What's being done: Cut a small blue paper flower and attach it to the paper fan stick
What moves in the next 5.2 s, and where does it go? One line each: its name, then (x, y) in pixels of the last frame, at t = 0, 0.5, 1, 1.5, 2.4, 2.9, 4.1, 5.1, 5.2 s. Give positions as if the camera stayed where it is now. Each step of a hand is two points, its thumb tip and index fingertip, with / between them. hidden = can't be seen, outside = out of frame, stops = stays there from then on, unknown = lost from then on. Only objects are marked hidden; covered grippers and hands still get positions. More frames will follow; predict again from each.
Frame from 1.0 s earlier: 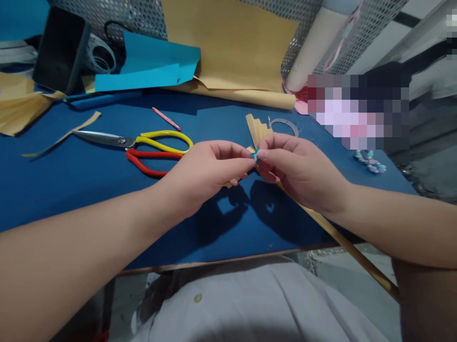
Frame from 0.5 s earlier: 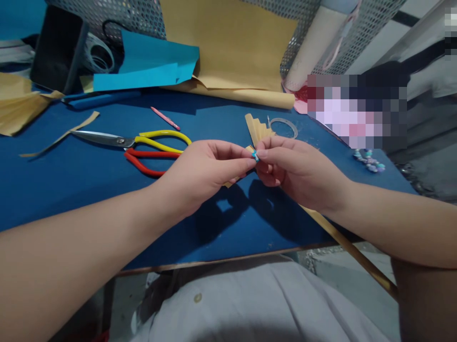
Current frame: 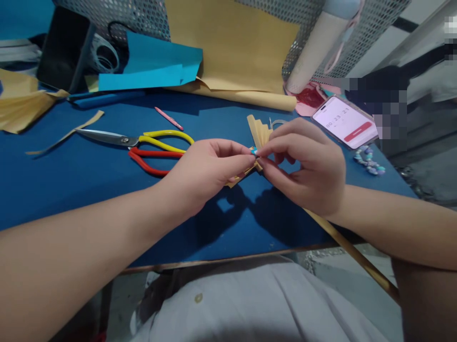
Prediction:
small blue paper flower: (254, 152) (255, 158) (255, 159) (255, 158) (258, 156) (257, 161) (256, 166) (256, 171) (256, 170)
left hand: (263, 160)/(253, 165) (259, 164)/(255, 166) (259, 164)/(254, 168) (257, 161)/(255, 163) (259, 157)/(252, 164) (248, 162)/(252, 165) (251, 169)/(251, 176) (248, 171)/(249, 179) (247, 171)/(247, 180)
right hand: (263, 159)/(261, 161) (260, 165)/(258, 170) (261, 162)/(262, 172) (266, 152)/(261, 159) (257, 165)/(260, 162) (257, 164)/(261, 166) (260, 173)/(262, 174) (261, 174)/(265, 178) (263, 173)/(266, 179)

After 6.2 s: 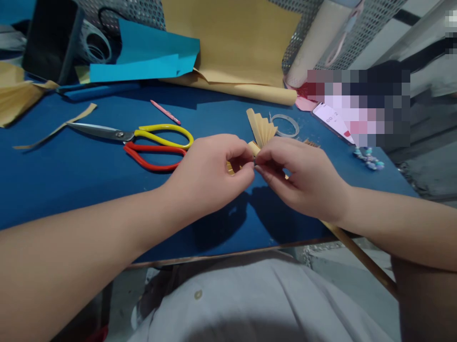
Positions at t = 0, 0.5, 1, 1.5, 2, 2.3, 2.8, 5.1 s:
small blue paper flower: (255, 163) (256, 164) (255, 166) (271, 150) (264, 155) (263, 158) (262, 158) (307, 2)
yellow paper fan stick: (327, 225) (327, 225) (327, 225) (327, 225) (327, 225) (327, 225) (327, 225) (356, 95)
left hand: (247, 166)/(248, 173) (248, 167)/(247, 174) (248, 166)/(250, 173) (235, 149)/(234, 156) (240, 162)/(241, 166) stops
right hand: (265, 168)/(261, 173) (260, 166)/(260, 172) (261, 169)/(262, 176) (271, 153)/(276, 154) (269, 159)/(271, 166) (267, 162)/(269, 169) (268, 161)/(268, 167) (355, 219)/(347, 213)

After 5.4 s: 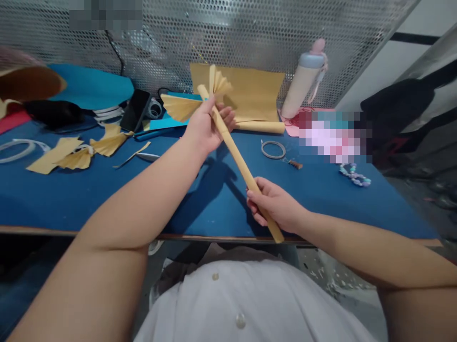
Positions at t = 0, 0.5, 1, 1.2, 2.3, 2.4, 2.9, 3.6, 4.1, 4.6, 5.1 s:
small blue paper flower: (233, 102) (206, 106) (238, 126) (216, 111) (227, 128) (228, 128) (217, 125) (227, 136) (223, 128) hidden hidden
yellow paper fan stick: (227, 138) (224, 149) (242, 147) (229, 140) (229, 133) (230, 133) (218, 129) (227, 137) (218, 121) (221, 122) (222, 131)
left hand: (212, 96)/(221, 108) (215, 99)/(218, 120) (252, 118)/(250, 148) (231, 103)/(233, 132) (240, 119)/(242, 148) (240, 121)/(242, 150) (233, 117)/(227, 136) (242, 127)/(235, 150) (238, 129)/(234, 145) (253, 124)/(249, 141) (243, 126)/(241, 140)
right hand: (245, 189)/(251, 192) (234, 177)/(234, 194) (245, 169)/(244, 187) (242, 174)/(238, 188) (244, 172)/(244, 190) (244, 172)/(245, 189) (240, 170)/(239, 186) (241, 171)/(243, 189) (238, 166)/(241, 175) (241, 184)/(247, 188) (241, 171)/(241, 185)

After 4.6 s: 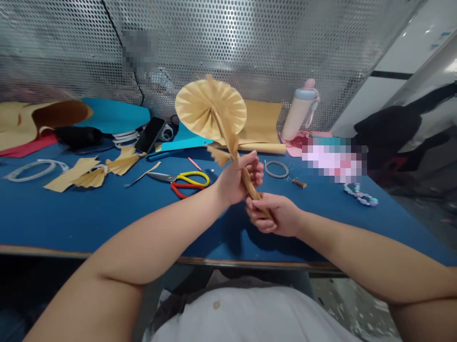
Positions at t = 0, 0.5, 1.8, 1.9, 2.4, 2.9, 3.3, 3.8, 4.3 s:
small blue paper flower: hidden hidden (239, 158) (240, 156) (245, 155) (225, 140) (216, 135) (205, 131) (240, 146)
yellow paper fan stick: (231, 145) (231, 153) (237, 153) (239, 154) (244, 153) (230, 155) (227, 161) (225, 165) (254, 176)
left hand: (260, 147)/(256, 161) (250, 148)/(248, 161) (257, 161)/(252, 165) (258, 158)/(254, 165) (257, 149)/(254, 167) (234, 135)/(238, 152) (219, 126)/(227, 142) (208, 124)/(217, 137) (250, 149)/(254, 160)
right hand: (250, 203)/(255, 207) (249, 189)/(249, 204) (252, 185)/(254, 192) (253, 183)/(253, 193) (250, 186)/(251, 200) (245, 196)/(247, 208) (242, 204)/(246, 216) (244, 205)/(246, 214) (257, 182)/(257, 194)

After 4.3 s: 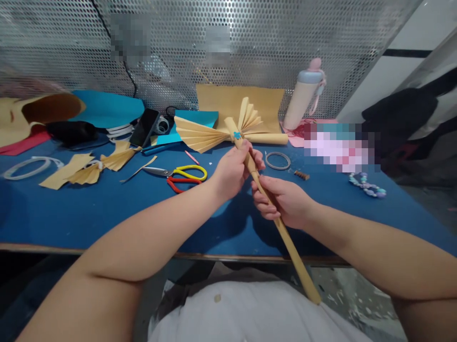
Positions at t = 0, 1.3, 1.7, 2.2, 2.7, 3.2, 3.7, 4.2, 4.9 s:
small blue paper flower: (236, 136) (238, 140) (239, 137) (239, 135) (240, 138) (242, 142) (212, 132) (229, 145) (234, 144)
yellow paper fan stick: (252, 169) (255, 169) (255, 168) (255, 167) (256, 169) (257, 171) (233, 169) (243, 176) (244, 168)
left hand: (248, 139)/(252, 152) (254, 145)/(268, 160) (256, 140)/(267, 159) (259, 140)/(262, 154) (261, 147)/(259, 152) (263, 152)/(260, 157) (220, 120)/(224, 138) (236, 129)/(242, 153) (245, 146)/(246, 153)
right hand: (256, 175)/(256, 188) (257, 179)/(261, 192) (258, 175)/(258, 186) (258, 171)/(260, 182) (258, 171)/(258, 184) (257, 175)/(262, 182) (247, 192)/(247, 209) (247, 187)/(249, 202) (250, 183)/(248, 194)

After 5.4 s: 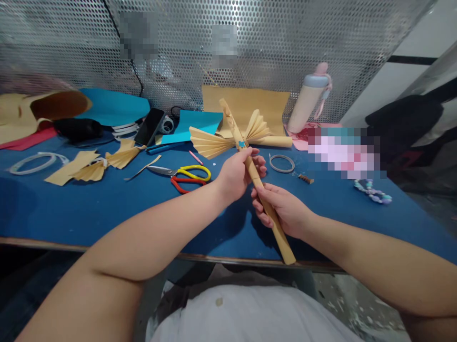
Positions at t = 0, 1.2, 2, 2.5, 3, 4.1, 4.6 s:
yellow paper fan stick: (251, 167) (253, 166) (243, 153) (246, 156) (239, 151) (246, 151) (243, 144)
left hand: (253, 149)/(257, 152) (253, 144)/(257, 159) (248, 146)/(252, 159) (252, 154)/(259, 166) (245, 148)/(252, 161) (254, 152)/(258, 164) (256, 143)/(258, 158)

